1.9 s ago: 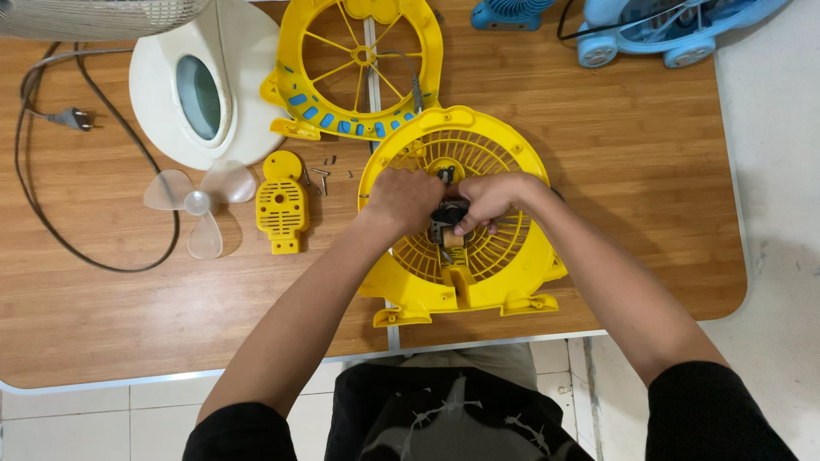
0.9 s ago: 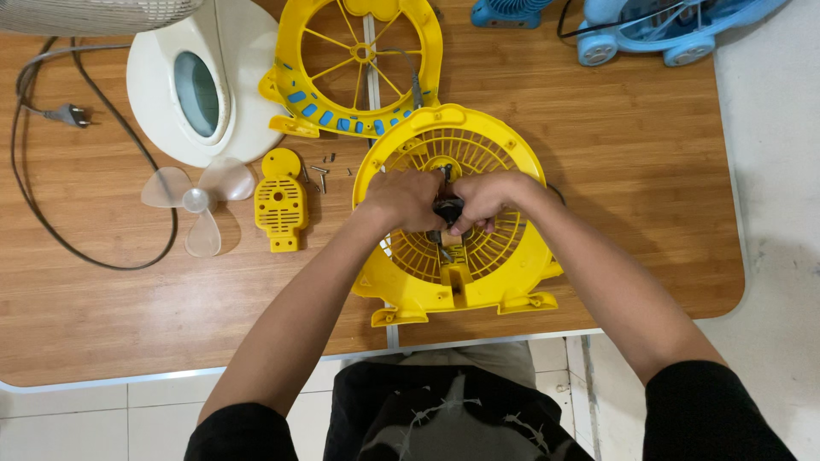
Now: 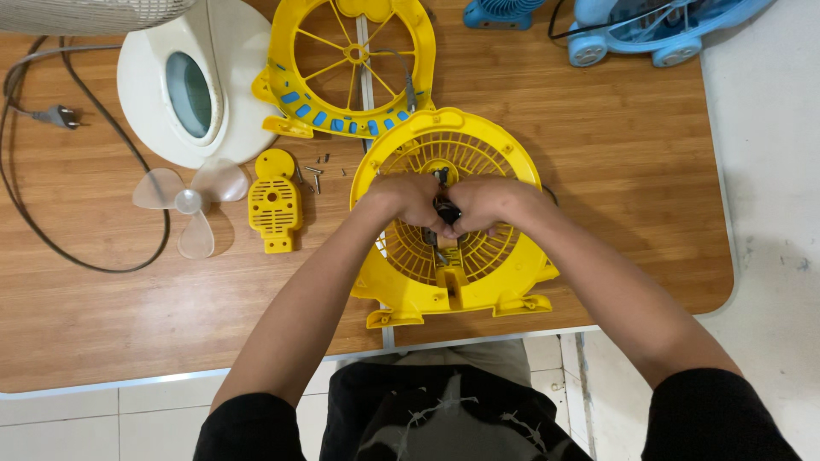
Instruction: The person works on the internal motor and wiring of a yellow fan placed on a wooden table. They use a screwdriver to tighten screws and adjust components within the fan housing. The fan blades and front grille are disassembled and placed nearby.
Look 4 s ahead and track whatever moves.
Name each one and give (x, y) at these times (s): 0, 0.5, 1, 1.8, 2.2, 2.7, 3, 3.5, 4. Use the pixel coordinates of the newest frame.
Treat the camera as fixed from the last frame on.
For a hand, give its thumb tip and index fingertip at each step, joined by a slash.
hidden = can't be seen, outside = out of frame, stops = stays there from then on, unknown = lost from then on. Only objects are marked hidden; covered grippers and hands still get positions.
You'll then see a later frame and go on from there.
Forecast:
left hand: (449, 243)/(428, 212) (437, 244)/(433, 212) (433, 245)/(429, 218) (432, 236)/(434, 218) (432, 232)/(435, 215) (438, 233)/(445, 211) (436, 234)/(446, 210) (439, 228)/(444, 208) (437, 235)/(425, 217)
right hand: (453, 237)/(457, 223) (466, 231)/(449, 216) (464, 240)/(454, 224) (456, 230)/(445, 216) (454, 231)/(446, 216) (454, 237)/(443, 217) (458, 237)/(436, 208) (462, 242)/(446, 226) (457, 238)/(441, 220)

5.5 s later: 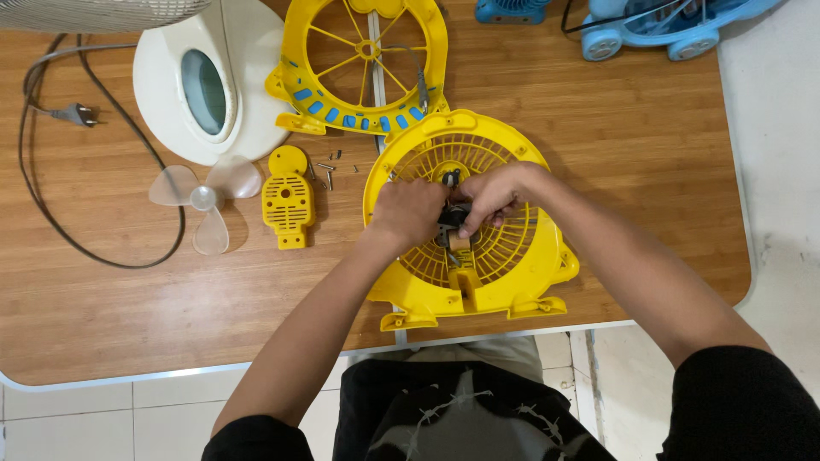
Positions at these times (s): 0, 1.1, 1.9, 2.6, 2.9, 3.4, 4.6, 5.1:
left hand: (434, 223)/(437, 205) (446, 241)/(434, 220) (449, 236)/(434, 217) (446, 229)/(444, 200) (446, 224)/(450, 198) (422, 197)/(425, 187) (416, 180)/(411, 174) (390, 180)/(368, 168)
right hand: (463, 240)/(452, 224) (464, 239)/(469, 225) (463, 242)/(451, 214) (465, 239)/(465, 224) (464, 238)/(456, 216) (459, 219)/(454, 209) (487, 196)/(482, 176) (524, 210)/(501, 158)

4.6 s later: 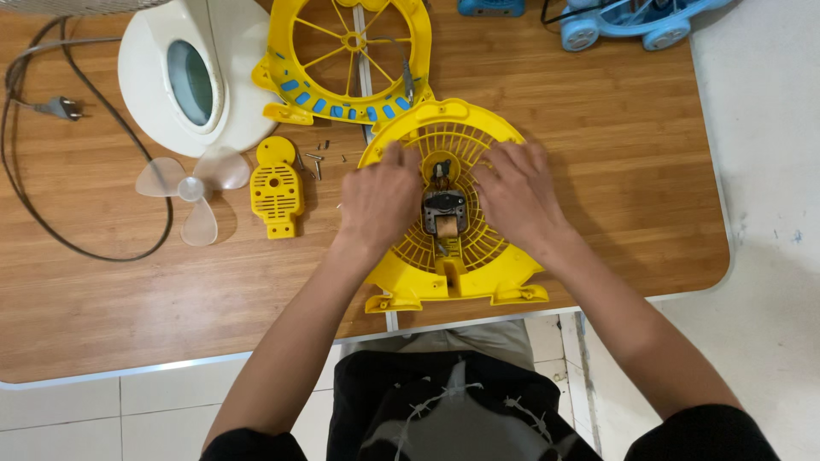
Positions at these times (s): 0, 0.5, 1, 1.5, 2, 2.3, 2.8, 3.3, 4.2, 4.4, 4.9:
yellow fan housing with motor: (450, 205) (449, 199) (451, 196) (472, 196) (464, 198) (464, 198) (459, 190) stops
orange and black screwdriver: hidden (369, 177) (364, 171) (356, 197) (354, 201) (344, 202) (326, 204) stops
left hand: (406, 172)/(401, 166) (379, 172)/(357, 160) (379, 171)/(355, 147) (347, 220)/(348, 192) (333, 230)/(340, 195) (380, 190)/(381, 160) (456, 193)/(454, 182) (461, 206)/(452, 191) (428, 200)/(437, 177) (441, 207)/(452, 178) (456, 191)/(456, 185)
right hand: (477, 188)/(472, 168) (514, 202)/(491, 150) (486, 172)/(471, 142) (413, 209)/(400, 184) (494, 182)/(486, 155) (485, 189)/(477, 166) (491, 184)/(468, 165) (483, 192)/(467, 178) (471, 206)/(466, 186) (467, 204)/(460, 175) (475, 205)/(472, 176)

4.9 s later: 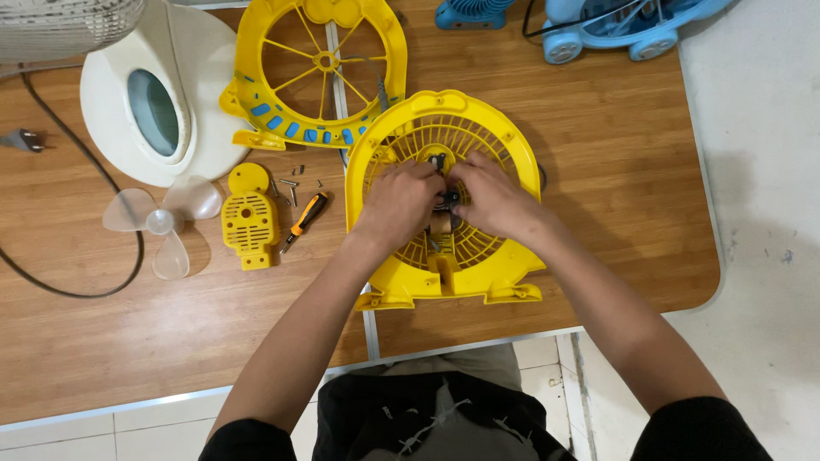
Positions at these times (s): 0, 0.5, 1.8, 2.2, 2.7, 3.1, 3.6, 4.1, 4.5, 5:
left hand: (437, 200)/(437, 193) (420, 183)/(420, 180) (414, 183)/(414, 182) (412, 185)/(417, 182) (423, 185)/(425, 184) (442, 201)/(448, 185) (436, 199)/(445, 190) (440, 221)/(434, 177) (442, 234)/(423, 198) (438, 236)/(422, 195)
right hand: (457, 213)/(453, 185) (449, 198)/(444, 176) (451, 201)/(455, 189) (449, 200)/(457, 194) (469, 190)/(457, 170) (476, 195)/(460, 171) (473, 203)/(459, 179) (452, 235)/(454, 199) (458, 235)/(461, 202) (456, 237)/(457, 205)

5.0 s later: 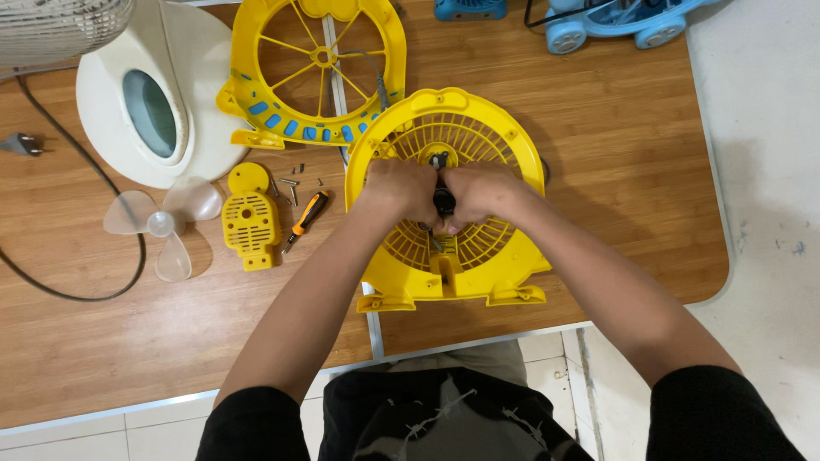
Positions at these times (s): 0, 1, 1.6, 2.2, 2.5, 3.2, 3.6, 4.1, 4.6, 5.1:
left hand: (437, 236)/(421, 195) (439, 233)/(430, 194) (437, 232)/(429, 200) (438, 234)/(430, 193) (438, 232)/(430, 193) (438, 230)/(427, 195) (436, 222)/(426, 199) (433, 227)/(421, 215) (436, 231)/(427, 222) (437, 231)/(429, 201)
right hand: (455, 236)/(457, 203) (454, 239)/(446, 195) (451, 239)/(444, 192) (454, 238)/(461, 212) (452, 238)/(453, 210) (452, 235)/(450, 209) (452, 235)/(460, 215) (456, 239)/(445, 198) (456, 239)/(460, 220) (458, 241)/(464, 218)

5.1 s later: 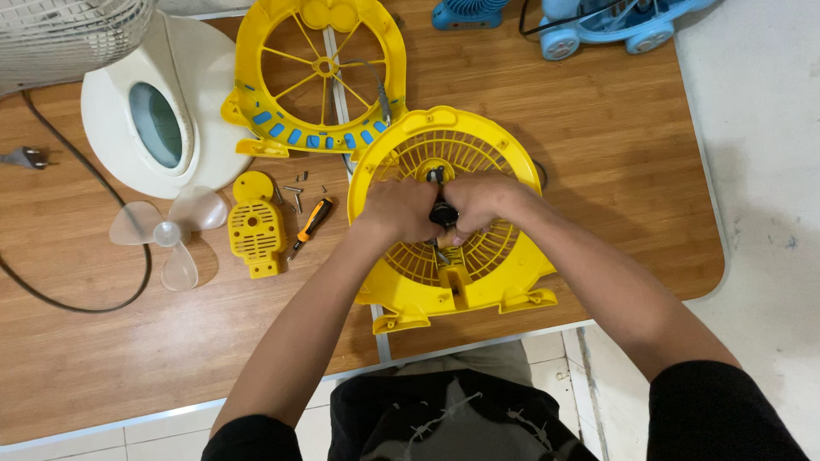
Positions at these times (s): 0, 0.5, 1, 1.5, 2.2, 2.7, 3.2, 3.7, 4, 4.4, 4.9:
left hand: (438, 238)/(429, 209) (445, 223)/(440, 201) (443, 229)/(442, 203) (442, 238)/(435, 208) (437, 249)/(426, 225) (438, 247)/(428, 230) (414, 228)/(430, 225) (426, 224)/(425, 230) (418, 232)/(416, 236) (436, 238)/(424, 236) (430, 238)/(427, 233)
right hand: (459, 248)/(464, 225) (457, 245)/(460, 226) (471, 236)/(465, 221) (469, 241)/(458, 226) (449, 254)/(463, 232) (450, 244)/(441, 228) (456, 234)/(449, 217) (441, 237)/(438, 223) (439, 235)/(434, 219) (451, 237)/(437, 203) (451, 228)/(436, 216)

